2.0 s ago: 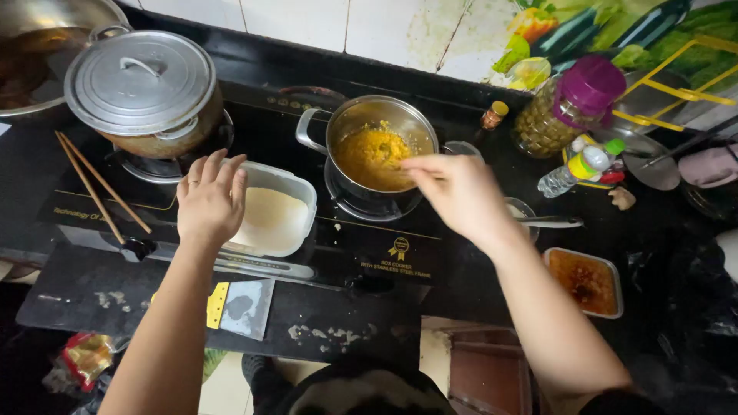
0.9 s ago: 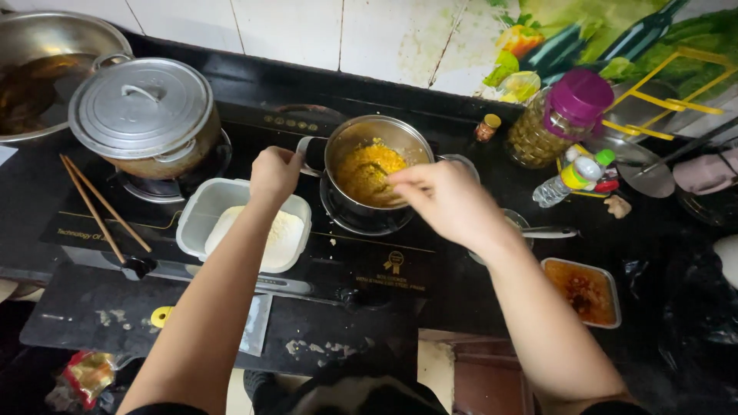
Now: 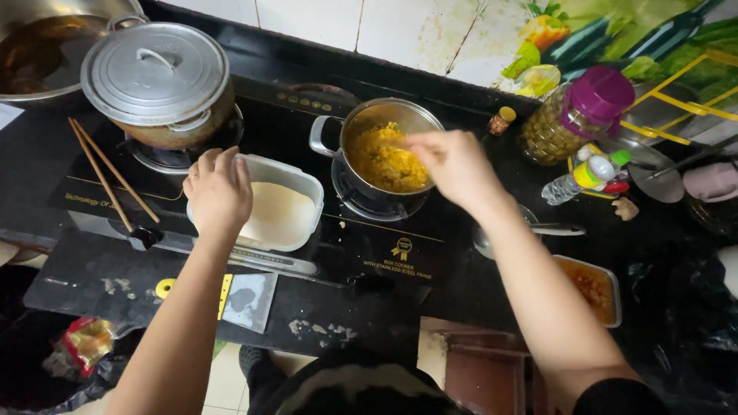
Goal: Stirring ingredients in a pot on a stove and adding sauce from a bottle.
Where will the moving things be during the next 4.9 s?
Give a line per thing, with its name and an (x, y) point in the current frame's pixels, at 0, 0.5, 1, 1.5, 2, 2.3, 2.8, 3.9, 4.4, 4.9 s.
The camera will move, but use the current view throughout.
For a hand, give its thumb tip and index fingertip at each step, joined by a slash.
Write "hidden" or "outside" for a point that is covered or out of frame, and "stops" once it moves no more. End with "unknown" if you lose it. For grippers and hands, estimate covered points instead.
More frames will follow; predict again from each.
pair of wooden chopsticks: (404, 144) (423, 153) (397, 176) (429, 144) (433, 147) (433, 161) (455, 141) (434, 139) (407, 138) (420, 132)
left hand: (243, 164)/(234, 149) (238, 158)/(233, 146) (238, 155)/(235, 146) (236, 154)/(233, 146) stops
right hand: (414, 150)/(405, 141) (429, 149)/(425, 143) (402, 177)/(395, 164) (444, 144)/(439, 135) (464, 130)/(456, 120) (452, 146)/(441, 137) (474, 124)/(465, 116) (460, 112)/(453, 103) (421, 120)/(413, 111) (439, 114)/(432, 107)

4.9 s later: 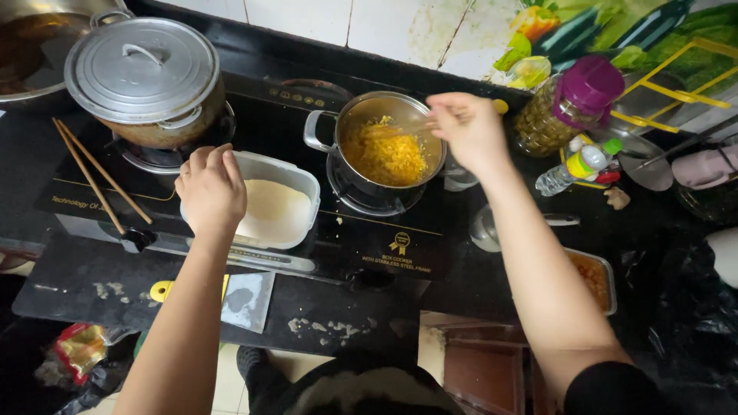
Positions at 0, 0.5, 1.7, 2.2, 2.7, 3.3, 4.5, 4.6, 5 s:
pair of wooden chopsticks: (417, 127) (429, 123) (447, 140) (432, 147) (400, 170) (410, 145) (447, 178) (439, 175) (417, 171)
right hand: (435, 108)/(428, 102) (443, 103)/(438, 97) (449, 116)/(441, 106) (435, 147)/(427, 133) (399, 185)/(392, 172) (420, 158)/(412, 150) (464, 174)/(458, 162) (464, 174)/(458, 162) (434, 165)/(428, 152)

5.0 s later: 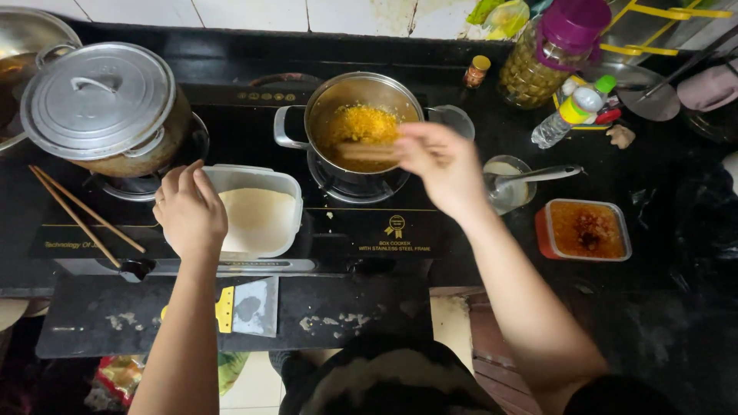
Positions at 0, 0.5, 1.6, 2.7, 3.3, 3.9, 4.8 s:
pair of wooden chopsticks: (390, 152) (401, 132) (396, 142) (419, 140) (429, 103) (383, 125) (403, 117)
right hand: (406, 143)/(399, 129) (423, 124)/(418, 114) (422, 136)/(414, 126) (446, 125)/(436, 114) (436, 82)/(429, 75) (396, 96)/(384, 92) (425, 100)/(417, 92)

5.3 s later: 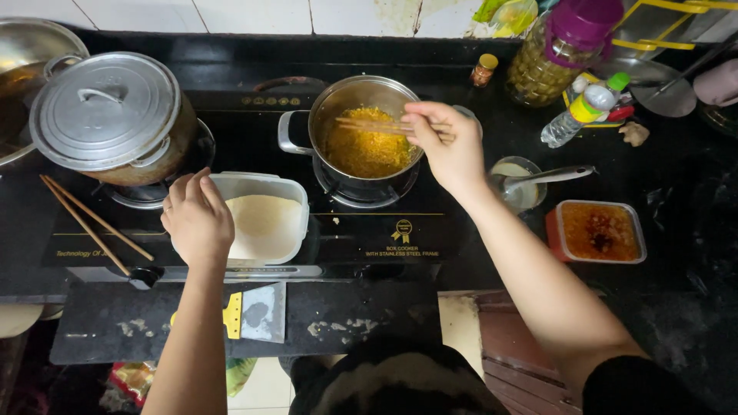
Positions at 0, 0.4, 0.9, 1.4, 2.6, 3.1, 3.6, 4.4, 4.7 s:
pair of wooden chopsticks: (390, 127) (402, 123) (424, 137) (422, 137) (403, 167) (401, 159) (417, 147) (395, 137) (384, 154)
right hand: (416, 118)/(409, 106) (427, 110)/(422, 98) (442, 139)/(436, 126) (439, 140)/(434, 127) (419, 165)/(412, 155) (423, 152)/(415, 141) (436, 135)/(430, 123) (415, 126)/(406, 115) (396, 148)/(389, 139)

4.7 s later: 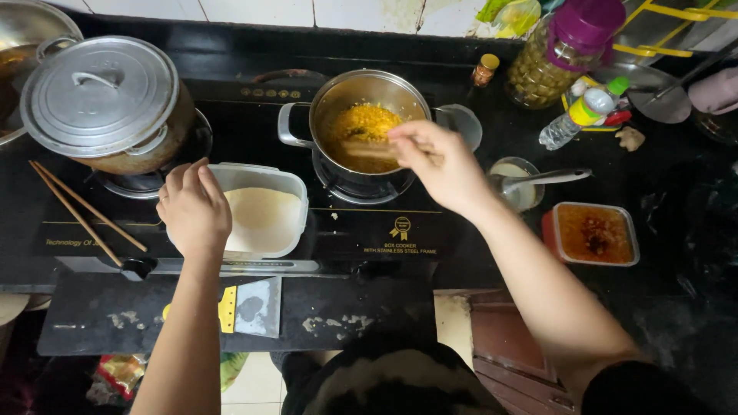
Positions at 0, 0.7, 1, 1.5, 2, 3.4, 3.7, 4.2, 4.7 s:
pair of wooden chopsticks: (386, 150) (399, 165) (422, 191) (469, 199) (449, 218) hidden hidden hidden hidden
left hand: (205, 170)/(206, 161) (206, 171)/(205, 163) (202, 170)/(202, 162) (195, 173)/(198, 164) (197, 173)/(199, 166) outside outside outside unknown
right hand: (399, 144)/(391, 135) (410, 163)/(405, 150) (429, 199)/(423, 183) (498, 228)/(497, 207) (420, 253)/(426, 235) outside outside outside outside

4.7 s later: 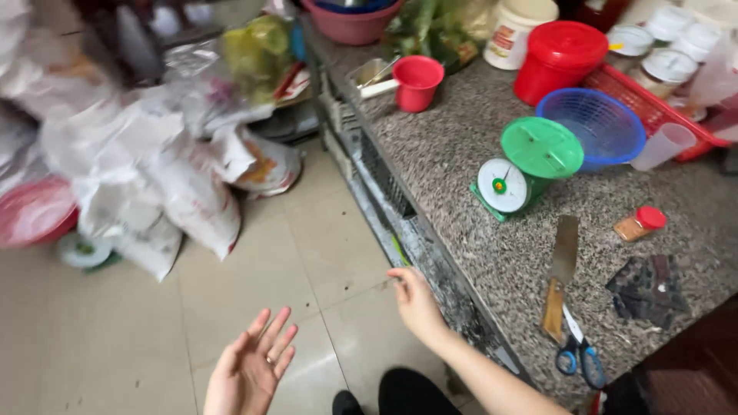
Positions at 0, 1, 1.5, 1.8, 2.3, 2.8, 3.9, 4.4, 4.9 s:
dark sauce bottle with red cap: hidden hidden (416, 29) (417, 23) (418, 13) outside (369, 140) (468, 271) (539, 278)
green plastic bag of bottles: (432, 30) (432, 30) (412, 53) (420, 72) (419, 55) (423, 61) (423, 61) hidden hidden
left hand: (244, 329)/(272, 307) outside (396, 52)/(389, 50) (437, 47)/(443, 46) (433, 19)/(440, 15) outside (366, 160)/(392, 160) (476, 290)/(517, 297) (515, 310)/(556, 301)
right hand: (400, 282)/(393, 270) (430, 107)/(417, 117) (438, 106)/(422, 115) (431, 103)/(419, 112) (428, 111)/(416, 120) (425, 96)/(413, 106) (390, 193)/(386, 194) (427, 347)/(436, 345) (513, 379)/(518, 380)

